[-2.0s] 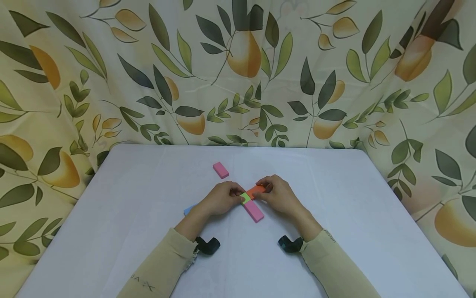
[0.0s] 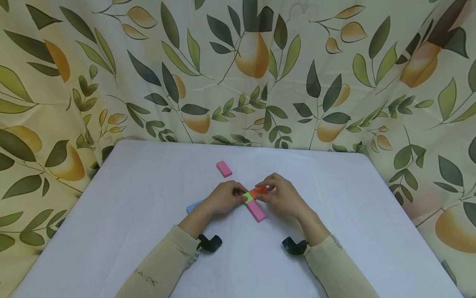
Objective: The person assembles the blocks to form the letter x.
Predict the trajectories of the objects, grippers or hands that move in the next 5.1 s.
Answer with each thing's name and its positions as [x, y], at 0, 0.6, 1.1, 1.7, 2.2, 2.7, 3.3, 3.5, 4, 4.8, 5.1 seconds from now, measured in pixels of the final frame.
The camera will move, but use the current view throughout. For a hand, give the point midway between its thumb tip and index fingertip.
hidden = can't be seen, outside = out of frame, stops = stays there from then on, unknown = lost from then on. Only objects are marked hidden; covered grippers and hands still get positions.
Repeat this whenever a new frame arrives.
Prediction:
blue block: [193, 206] [193, 206] [193, 206] [193, 206] [193, 206] [193, 206] [193, 206] [193, 206] [193, 206] [207, 204] [207, 203]
left hand: [256, 196] [256, 196] [256, 196] [256, 194] [252, 192] [238, 196] [225, 202] [221, 202] [215, 204] [210, 206] [210, 207]
right hand: [264, 192] [262, 200] [260, 203] stops

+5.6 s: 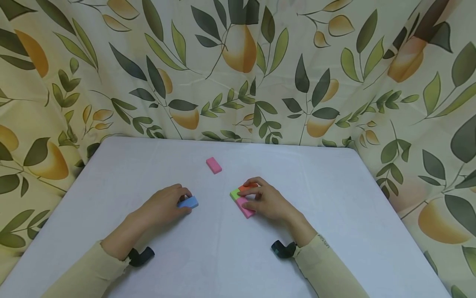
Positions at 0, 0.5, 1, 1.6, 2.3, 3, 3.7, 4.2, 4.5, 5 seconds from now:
blue block: [189, 203] [190, 204] [193, 205] [194, 205] [196, 204] [199, 205] [200, 205] stops
left hand: [198, 204] [199, 205] [202, 206] [203, 206] [206, 206] [208, 206] [210, 206] stops

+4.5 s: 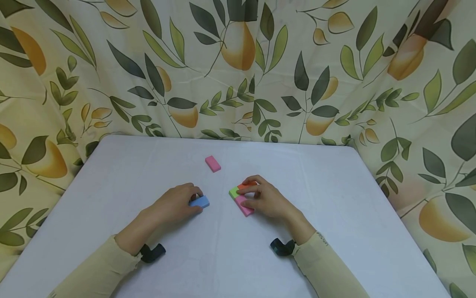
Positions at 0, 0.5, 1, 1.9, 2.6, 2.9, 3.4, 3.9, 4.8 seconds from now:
blue block: [200, 203] [202, 202] [203, 203] [205, 203] [206, 203] [207, 202] [209, 202] stops
left hand: [210, 203] [212, 203] [213, 203] [216, 204] [218, 204] [218, 203] [219, 203] stops

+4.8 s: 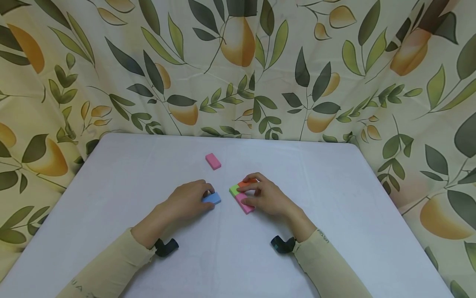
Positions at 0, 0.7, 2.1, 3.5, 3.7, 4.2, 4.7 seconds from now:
blue block: [212, 199] [213, 198] [217, 197] [221, 195] stops
left hand: [222, 201] [224, 200] [227, 199] [232, 197] stops

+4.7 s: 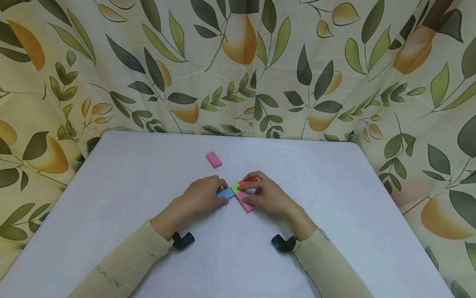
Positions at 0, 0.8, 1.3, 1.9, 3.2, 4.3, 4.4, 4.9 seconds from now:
left hand: [236, 196] [237, 196] [238, 196] [238, 195] [235, 191] [231, 182] [232, 181] [231, 174]

